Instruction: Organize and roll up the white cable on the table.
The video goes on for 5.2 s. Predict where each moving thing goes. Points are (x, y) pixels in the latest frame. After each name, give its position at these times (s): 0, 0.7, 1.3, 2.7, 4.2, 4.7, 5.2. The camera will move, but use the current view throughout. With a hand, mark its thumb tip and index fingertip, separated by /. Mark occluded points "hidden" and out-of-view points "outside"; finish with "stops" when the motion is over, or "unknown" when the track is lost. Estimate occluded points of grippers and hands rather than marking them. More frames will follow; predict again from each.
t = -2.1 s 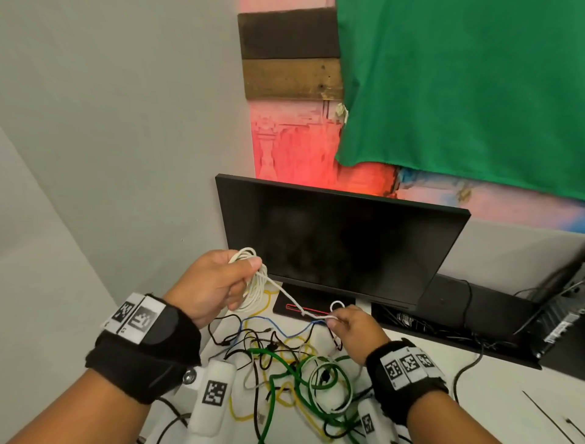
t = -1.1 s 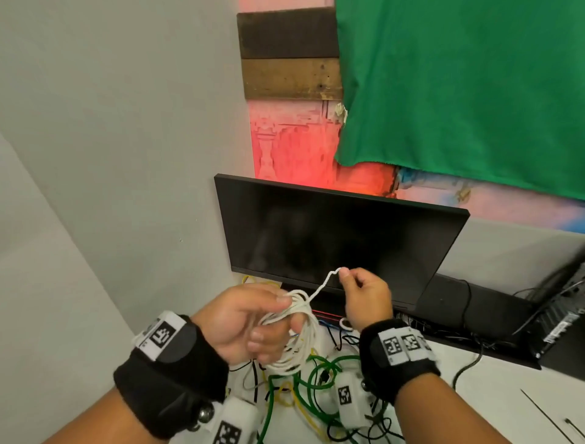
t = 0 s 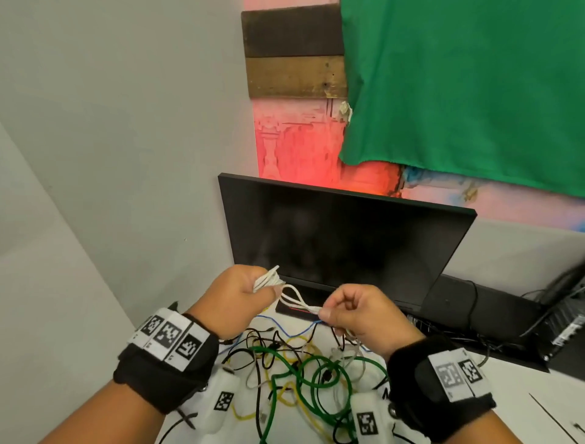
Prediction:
white cable: (271, 282) (242, 250) (288, 312) (313, 341) (288, 304) (311, 339) (273, 263)
left hand: (281, 286)/(270, 300) (242, 241)/(245, 257) (289, 285)/(287, 324) (328, 304)/(326, 336) (301, 320)/(295, 329) (314, 295)/(312, 322) (248, 238)/(262, 252)
right hand: (318, 312)/(323, 313) (346, 284)/(354, 268) (354, 221)/(353, 231) (326, 277)/(319, 326) (301, 310)/(306, 323) (314, 280)/(313, 310) (337, 292)/(338, 305)

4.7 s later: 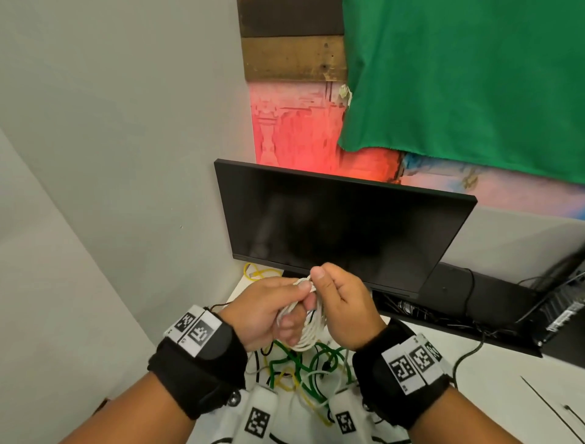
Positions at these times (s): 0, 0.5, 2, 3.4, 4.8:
white cable: (309, 325) (271, 250) (286, 290) (294, 301) (295, 323)
left hand: (312, 282)/(310, 308) (245, 224)/(259, 238) (293, 276)/(288, 296) (306, 311)/(300, 320) (285, 284)/(287, 306)
right hand: (312, 266)/(311, 296) (335, 278)/(336, 292) (303, 306)/(296, 302) (289, 353)/(298, 359) (308, 330)/(297, 292)

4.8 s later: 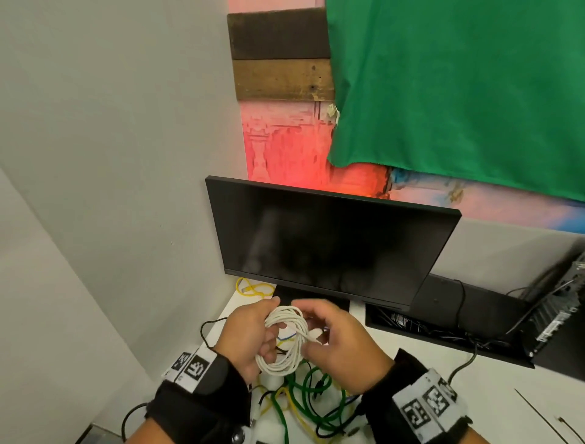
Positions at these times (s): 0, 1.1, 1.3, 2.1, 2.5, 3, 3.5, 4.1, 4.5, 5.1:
white cable: (285, 341) (285, 367) (287, 356) (289, 370) (293, 349) (293, 365) (295, 366) (354, 370) (411, 385) (473, 368)
thick black cable: (458, 369) (458, 369) (458, 369) (458, 369) (458, 369) (458, 369) (458, 369) (458, 369) (458, 369) (423, 357)
left hand: (276, 300)/(277, 322) (290, 314)/(288, 321) (286, 299)/(276, 328) (278, 294)/(287, 341) (273, 287)/(293, 322) (295, 297)/(297, 326) (301, 322)/(293, 341) (340, 337)/(340, 339) (363, 329)/(389, 371) (328, 399)/(325, 389)
right hand: (299, 347)/(287, 309) (292, 347)/(284, 348) (303, 363)/(281, 348) (293, 316)/(292, 339) (304, 287)/(296, 319) (307, 298)/(297, 311) (306, 316)/(299, 333) (361, 341)/(357, 371) (420, 362)/(422, 391) (491, 387)/(476, 387)

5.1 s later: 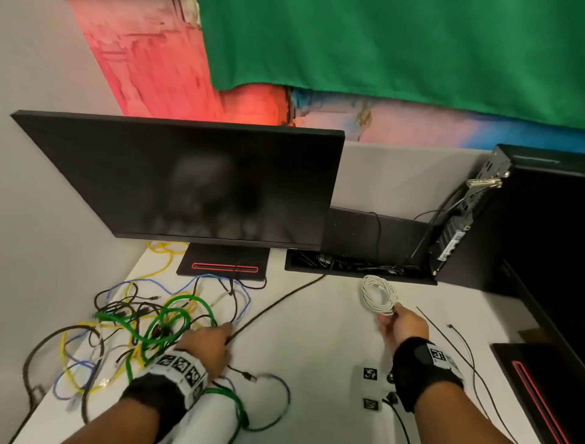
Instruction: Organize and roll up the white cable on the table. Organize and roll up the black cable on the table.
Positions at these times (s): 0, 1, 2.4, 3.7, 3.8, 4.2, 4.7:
white cable: (378, 295) (352, 302) stops
thick black cable: (265, 309) (73, 351) hidden hidden hidden hidden hidden
left hand: (231, 350)/(232, 339) (179, 358)/(185, 354) (122, 265)/(104, 302) (142, 266)/(108, 290) (141, 267)/(107, 291) (149, 264)/(111, 287) (128, 266)/(151, 267)
right hand: (394, 308)/(383, 310) (282, 336)/(283, 355) (90, 310)/(130, 309) (129, 246)/(152, 273) (119, 253)/(146, 276) (129, 261)/(130, 290) (167, 241)/(148, 270)

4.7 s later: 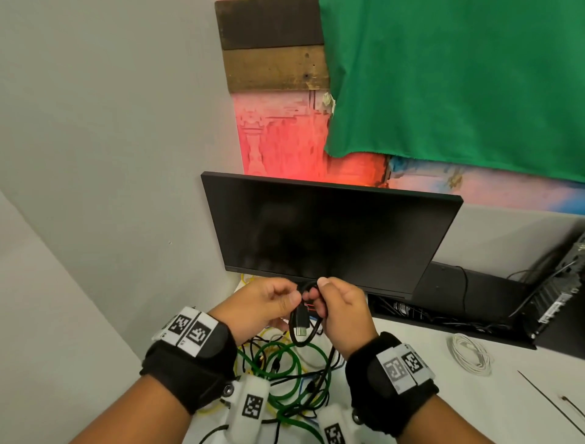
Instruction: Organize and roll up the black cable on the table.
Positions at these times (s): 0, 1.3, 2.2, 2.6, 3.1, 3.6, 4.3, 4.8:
thick black cable: (304, 316) (270, 272) (301, 293) (336, 278) (307, 277) (275, 257) (289, 249) (302, 186)
left hand: (303, 296)/(305, 299) (241, 238)/(248, 266) (316, 301)/(287, 304) (325, 284)/(305, 279) (305, 276)/(292, 299) (266, 229)/(278, 243) (291, 249)/(275, 263) (310, 185)/(297, 207)
right hand: (321, 278)/(307, 301) (291, 323)/(301, 328) (308, 331)/(303, 333) (369, 287)/(378, 296) (377, 249)/(378, 267) (314, 319)/(313, 328) (319, 317)/(328, 325) (352, 324)/(346, 343)

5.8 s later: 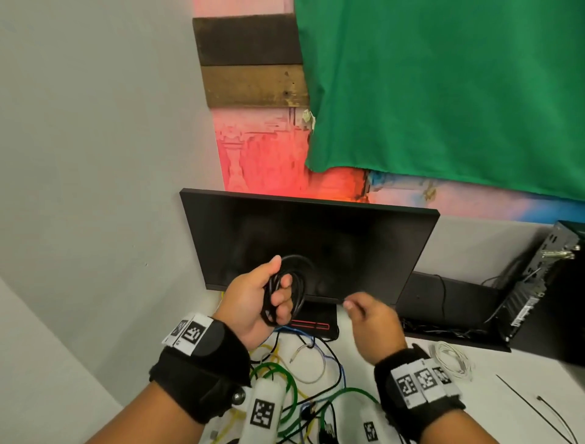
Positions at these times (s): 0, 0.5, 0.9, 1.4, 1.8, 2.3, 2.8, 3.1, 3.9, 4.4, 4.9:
thick black cable: (285, 288) (291, 355) (292, 319) (271, 292) (301, 328) (206, 207) (280, 282) (277, 335) (278, 331) (288, 323) (282, 297)
left hand: (279, 256)/(286, 284) (308, 311)/(289, 330) (293, 304)/(282, 326) (270, 258)/(284, 273) (312, 329)/(309, 343) (226, 211)/(220, 229) (291, 286)/(277, 303) (280, 293)/(280, 334) (285, 286)/(298, 313) (296, 285)/(311, 310) (270, 268)/(276, 287)
right hand: (346, 302)/(340, 306) (290, 360)/(296, 362) (343, 307)/(352, 320) (290, 385)/(299, 390) (311, 332)/(309, 338) (316, 442)/(335, 427) (299, 332)/(291, 333) (323, 269)/(320, 281) (292, 278)/(303, 302) (297, 267)/(304, 306) (299, 292)/(298, 296)

